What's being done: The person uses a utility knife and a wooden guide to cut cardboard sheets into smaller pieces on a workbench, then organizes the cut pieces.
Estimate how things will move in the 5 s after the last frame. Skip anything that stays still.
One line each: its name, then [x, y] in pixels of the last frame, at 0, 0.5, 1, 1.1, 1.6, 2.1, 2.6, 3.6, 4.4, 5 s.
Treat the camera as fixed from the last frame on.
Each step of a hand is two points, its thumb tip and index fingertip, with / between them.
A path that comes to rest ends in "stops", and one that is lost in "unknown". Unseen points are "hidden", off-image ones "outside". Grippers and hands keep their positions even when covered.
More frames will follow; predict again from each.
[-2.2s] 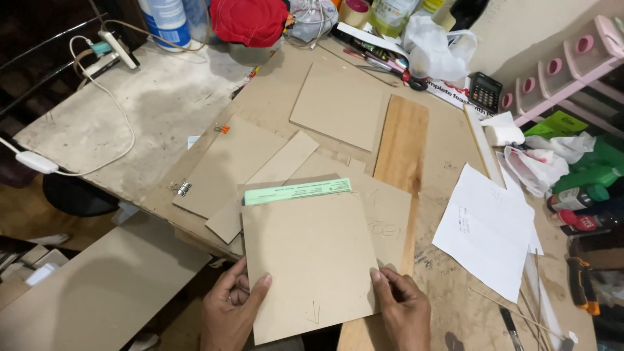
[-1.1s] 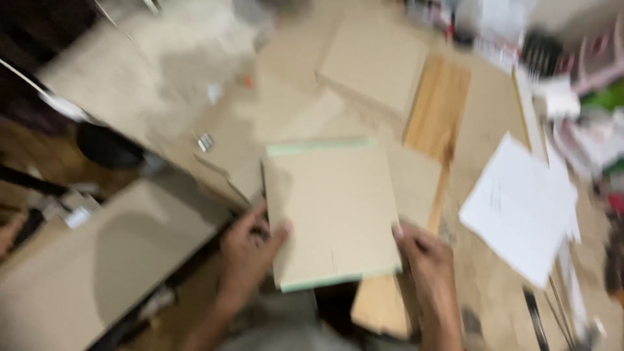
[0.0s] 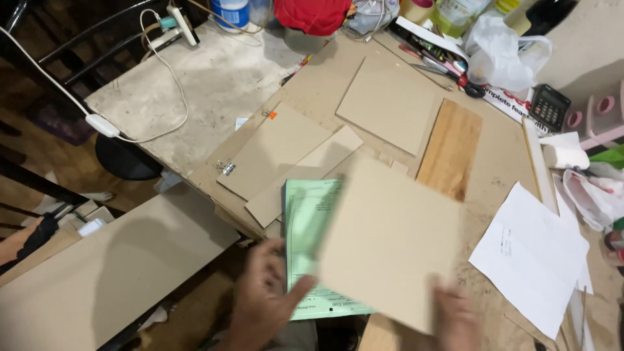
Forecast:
cardboard sheet marked with an arrow: [392, 246] [530, 314] [480, 289] [447, 261] [387, 238] [390, 230] [385, 233] [381, 229] stops
stack of green printed forms: [327, 249] [352, 243] [389, 225] [376, 218] [385, 228] stops
left hand: [309, 276]/[286, 245] [330, 287]/[310, 244] [325, 241]/[321, 209] [324, 241]/[324, 217] [346, 227]/[337, 203] [347, 222]/[340, 196] [378, 195]/[370, 174] [376, 190]/[362, 171] [379, 190]/[370, 174] [376, 189]/[364, 172]
right hand: [449, 295]/[436, 281] outside/[560, 350] [535, 350]/[545, 340] [499, 308]/[508, 288] [437, 288]/[437, 279] [426, 282]/[443, 273] [429, 278]/[442, 270] [419, 318]/[433, 282] stops

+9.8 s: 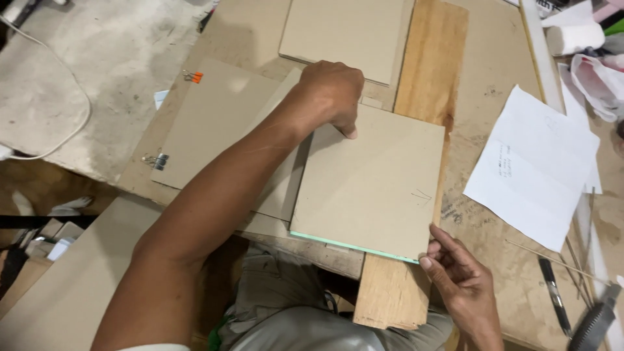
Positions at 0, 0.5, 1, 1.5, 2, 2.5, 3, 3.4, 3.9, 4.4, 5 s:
right hand: [424, 262]/[433, 227] [422, 264]/[431, 230] [416, 271]/[426, 236] [417, 269]/[420, 248] [425, 264]/[423, 249] [425, 265]/[423, 252] stops

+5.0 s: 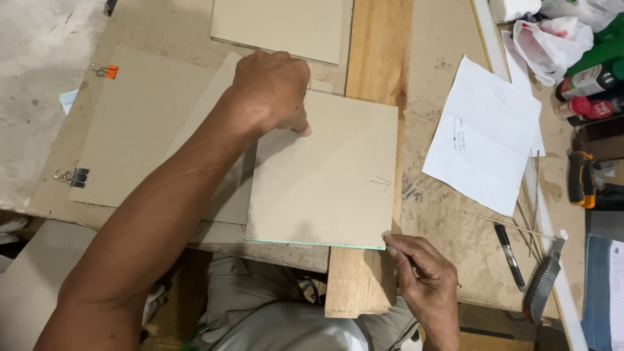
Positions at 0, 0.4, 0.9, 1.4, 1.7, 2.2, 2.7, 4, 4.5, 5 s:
cardboard sheet marked with an arrow: [324, 169] [325, 170] [324, 171] [329, 173] [327, 172] [329, 166] [480, 190] [363, 185] [363, 185] [339, 175]
stack of green printed forms: [323, 171] [323, 171] [323, 171] [323, 171] [324, 179] [324, 178] [347, 184] outside outside outside
left hand: [307, 138]/[287, 112] [305, 135]/[297, 106] [307, 132]/[322, 92] [307, 135]/[293, 64] [288, 175]/[240, 120] [303, 156]/[295, 148] [311, 193]/[295, 118] outside [314, 251]/[313, 219] [291, 236]/[291, 229]
right hand: [392, 253]/[386, 241] [393, 252]/[385, 241] [383, 241]/[388, 217] [379, 237]/[407, 205] [387, 235]/[395, 213] [390, 229]/[394, 225] [475, 262]/[483, 258] [447, 250]/[439, 235] [433, 231]/[429, 216] [397, 202]/[398, 187]

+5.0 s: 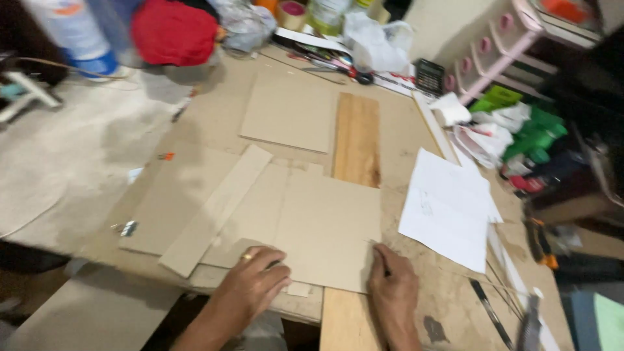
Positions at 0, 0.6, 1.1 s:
left hand: [288, 283]/[288, 277] [276, 279]/[275, 273] [270, 275]/[271, 271]
right hand: [378, 258]/[378, 245] [368, 247]/[368, 238] [370, 187]/[370, 197]

